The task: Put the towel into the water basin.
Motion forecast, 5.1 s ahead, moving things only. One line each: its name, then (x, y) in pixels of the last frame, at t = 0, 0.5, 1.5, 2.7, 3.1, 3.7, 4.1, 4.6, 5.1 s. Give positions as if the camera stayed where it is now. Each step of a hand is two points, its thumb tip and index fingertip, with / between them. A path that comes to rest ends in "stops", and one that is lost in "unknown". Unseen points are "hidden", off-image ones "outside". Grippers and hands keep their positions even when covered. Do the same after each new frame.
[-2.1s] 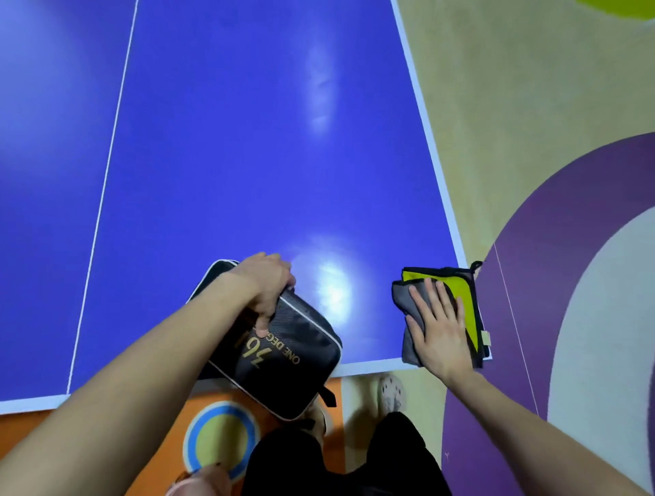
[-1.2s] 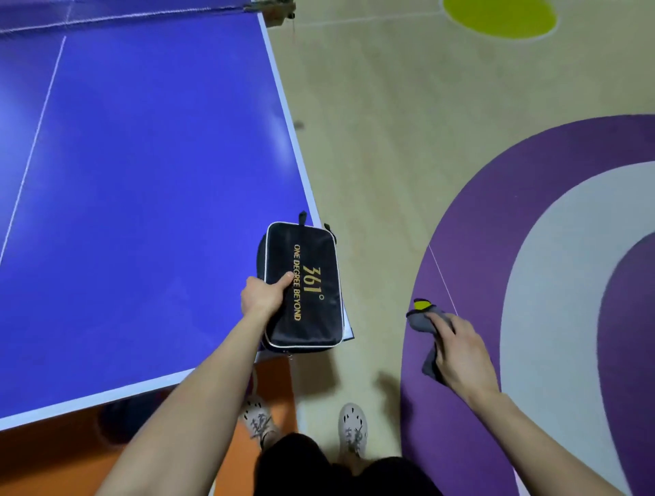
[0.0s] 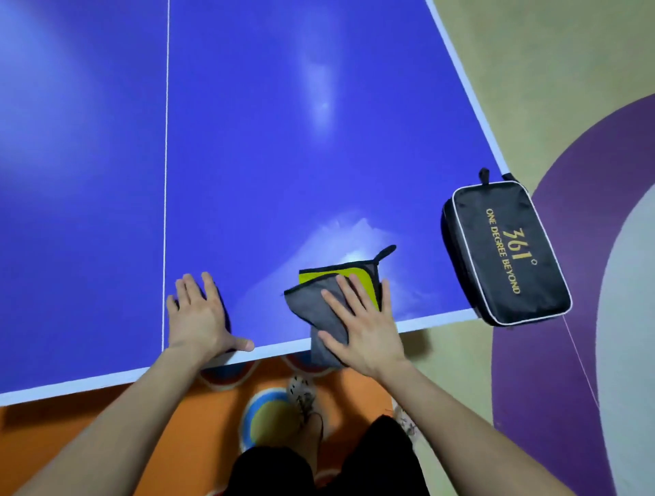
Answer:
gray and yellow towel: (334, 305) (303, 291) (285, 280) (382, 320) (342, 322) (282, 319) (277, 255) (210, 233) (207, 231)
left hand: (263, 343)/(199, 273) (264, 343)/(200, 278) (263, 347)/(200, 282) (261, 345)/(201, 285) (262, 342)/(199, 281) (207, 348)/(181, 283) (170, 368)/(124, 320) (147, 382)/(105, 357) (144, 387)/(90, 354)
right hand: (323, 330)/(330, 288) (273, 304)/(282, 260) (258, 281)/(271, 246) (359, 318)/(382, 287) (312, 329)/(329, 292) (263, 334)/(256, 295) (244, 259)/(264, 225) (178, 242)/(192, 210) (175, 239)/(190, 208)

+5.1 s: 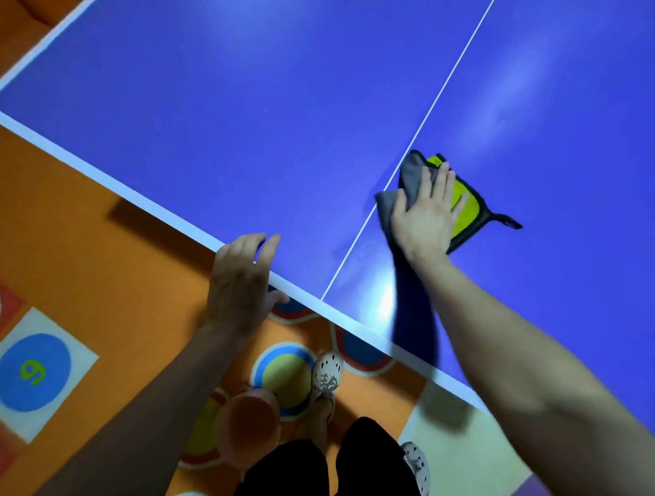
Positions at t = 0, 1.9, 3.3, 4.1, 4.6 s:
gray and yellow towel: (430, 205) (352, 298) (415, 260) (432, 314) (410, 403)
left hand: (285, 301)/(269, 240) (252, 324)/(259, 297) (332, 337)/(327, 318) (334, 364)/(321, 320) (387, 459)/(368, 444)
right hand: (400, 192)/(427, 170) (320, 303)/(340, 263) (399, 264)/(398, 228) (415, 339)/(399, 299) (391, 383)/(378, 365)

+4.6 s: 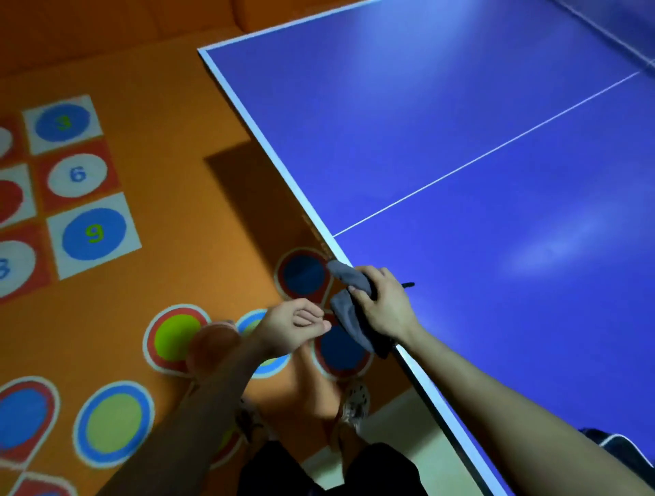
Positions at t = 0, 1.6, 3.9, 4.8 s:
gray and yellow towel: (358, 307) (113, 398) (189, 376) (39, 428)
pink plastic water basin: (215, 353) (215, 353) (210, 345) (72, 441)
left hand: (327, 330)/(320, 321) (83, 432)/(81, 399) (176, 362)/(183, 347) (56, 405)/(112, 388)
right hand: (353, 287)/(350, 275) (124, 391)/(132, 381) (213, 381)/(232, 379) (29, 455)/(43, 481)

